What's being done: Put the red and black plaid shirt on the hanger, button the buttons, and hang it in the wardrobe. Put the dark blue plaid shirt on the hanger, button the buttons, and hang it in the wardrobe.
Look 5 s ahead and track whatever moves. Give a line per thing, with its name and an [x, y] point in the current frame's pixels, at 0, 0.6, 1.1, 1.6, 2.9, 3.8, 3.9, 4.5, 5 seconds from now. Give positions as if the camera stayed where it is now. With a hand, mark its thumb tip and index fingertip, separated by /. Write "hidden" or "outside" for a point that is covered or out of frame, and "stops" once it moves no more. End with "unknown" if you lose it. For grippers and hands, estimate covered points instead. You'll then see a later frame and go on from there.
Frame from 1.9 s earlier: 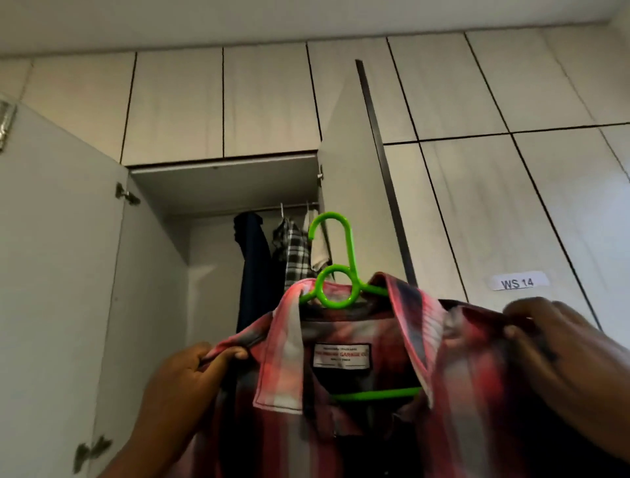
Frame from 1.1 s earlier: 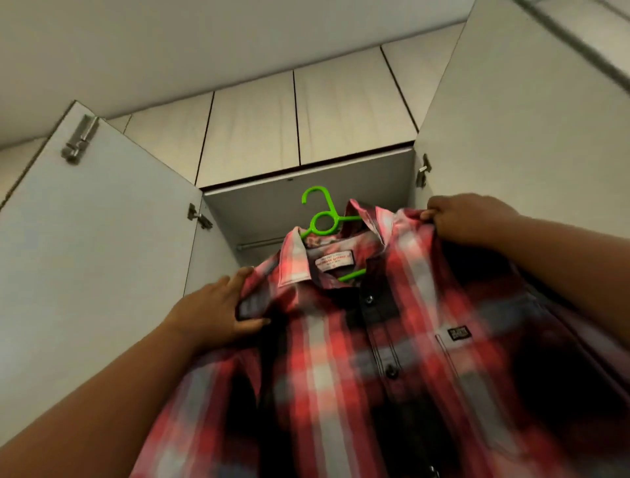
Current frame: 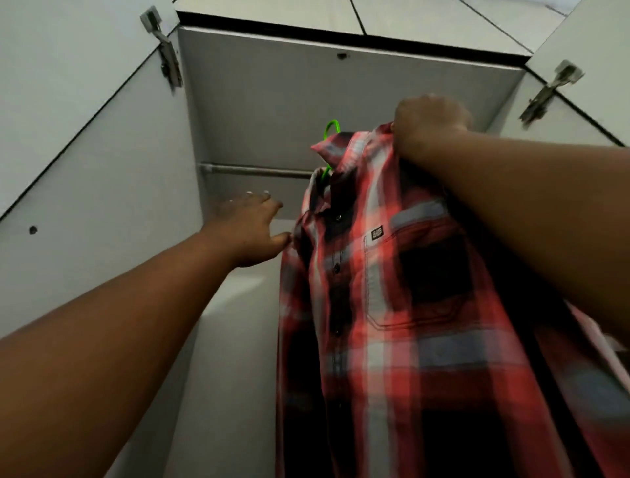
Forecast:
red and black plaid shirt: [413, 325] [338, 313] [328, 326] [337, 326] [324, 327] hidden hidden hidden hidden
green plastic hanger: [330, 148] [315, 163] [304, 176] [300, 184] [293, 156] hidden hidden hidden hidden
left hand: [296, 233]/[282, 196] [301, 239]/[290, 215] [281, 277]/[271, 255] [257, 294]/[251, 267] [324, 314]/[301, 261] unknown
right hand: [414, 121]/[413, 118] [363, 163]/[365, 157] [348, 183]/[350, 164] [345, 177]/[340, 166] [325, 299]/[344, 241] unknown

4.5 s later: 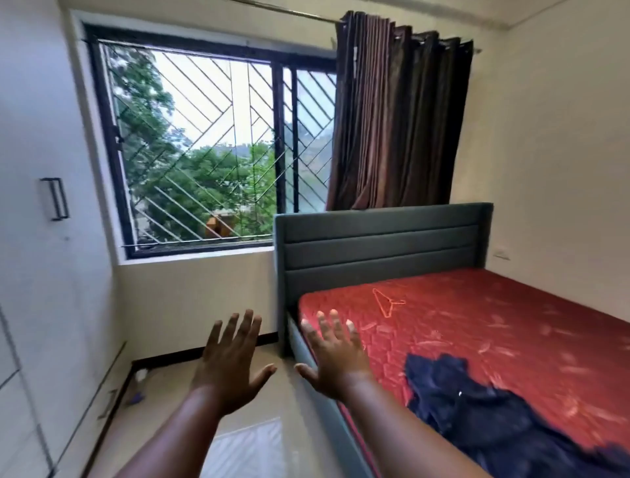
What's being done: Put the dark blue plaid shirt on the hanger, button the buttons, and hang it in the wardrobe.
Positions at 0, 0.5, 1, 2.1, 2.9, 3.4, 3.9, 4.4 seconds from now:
orange plastic hanger: [387, 303] [387, 303] [387, 303] [387, 303] [387, 303] [374, 314] [342, 322] [359, 312]
left hand: [273, 360]/[252, 334] [367, 326]/[347, 302] [344, 280]/[336, 265] [364, 264]/[356, 265] [361, 307]/[359, 302] [345, 315]/[342, 308] [334, 320]/[341, 300] [348, 308]/[347, 290]
right hand: [296, 362]/[305, 318] [370, 331]/[373, 305] [350, 289]/[356, 273] [365, 281]/[373, 274] [373, 310]/[381, 308] [368, 326]/[370, 327] [368, 337]/[366, 334] [399, 319]/[395, 319]

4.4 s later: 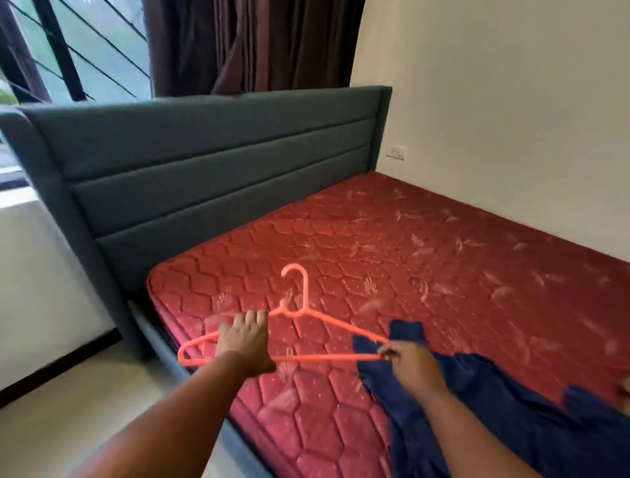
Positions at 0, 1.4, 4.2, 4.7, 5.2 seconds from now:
orange plastic hanger: [290, 333] outside [315, 105] hidden hidden
dark blue plaid shirt: [497, 419] [545, 473] [354, 291] hidden hidden
left hand: [280, 363]/[262, 308] outside [382, 190]/[273, 60] unknown
right hand: [389, 357]/[378, 355] outside [586, 137]/[531, 98] unknown

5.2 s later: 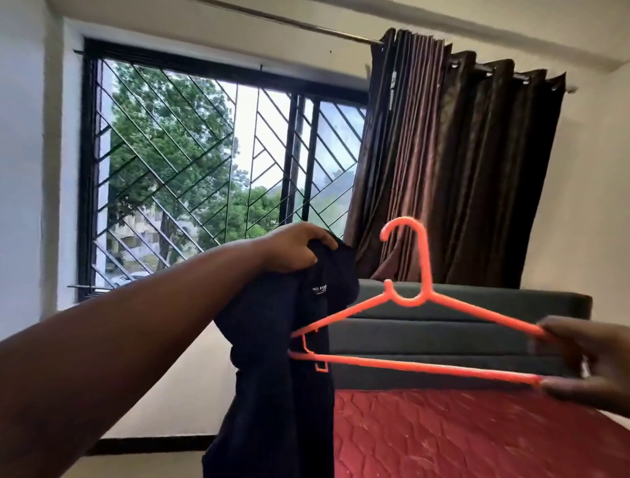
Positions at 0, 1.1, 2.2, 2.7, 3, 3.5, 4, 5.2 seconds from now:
orange plastic hanger: hidden [345, 284] hidden [340, 227] [348, 215] [361, 158] [320, 181] [414, 302]
dark blue plaid shirt: hidden [222, 322] [284, 297] [344, 293] [340, 293] [334, 295] [279, 285] [347, 369]

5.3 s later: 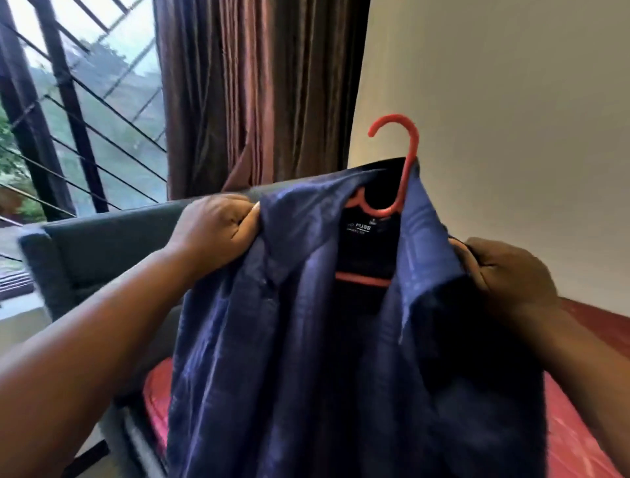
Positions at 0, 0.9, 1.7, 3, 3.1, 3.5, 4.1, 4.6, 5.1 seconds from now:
orange plastic hanger: [376, 222] [367, 355] stops
dark blue plaid shirt: [349, 340] [368, 349] [364, 379] [357, 435] [358, 434] [356, 432] [359, 433] [352, 452] [357, 452]
left hand: [261, 207]/[240, 232] [346, 269]/[331, 255] [308, 406]/[306, 410] [217, 457]/[201, 468] [224, 442]/[195, 459] [297, 450]/[283, 446] [289, 417]/[286, 429] outside outside
right hand: [452, 248]/[459, 261] [423, 276]/[441, 277] [412, 432]/[420, 443] outside outside outside outside outside outside

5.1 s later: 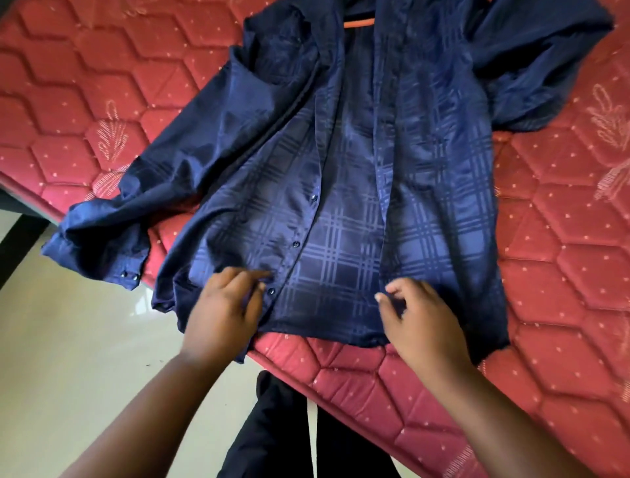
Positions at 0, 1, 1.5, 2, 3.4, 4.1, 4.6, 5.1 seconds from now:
dark blue plaid shirt: [345, 172] [338, 175] [344, 183] [345, 186] [344, 187] [346, 186] [341, 189] [343, 194]
left hand: [260, 286]/[260, 277] [369, 278]/[372, 283] [366, 278]/[368, 279] [369, 275]/[370, 276] [357, 265]/[350, 264] [353, 270]/[348, 251] [316, 311]/[309, 309] [349, 236]/[351, 232]
right hand: [380, 294]/[389, 288] [385, 271]/[383, 268] [375, 278]/[370, 278] [381, 280]/[375, 276] [361, 272]/[359, 274] [363, 278]/[360, 282] [353, 225]/[366, 241] [361, 228]/[357, 233]

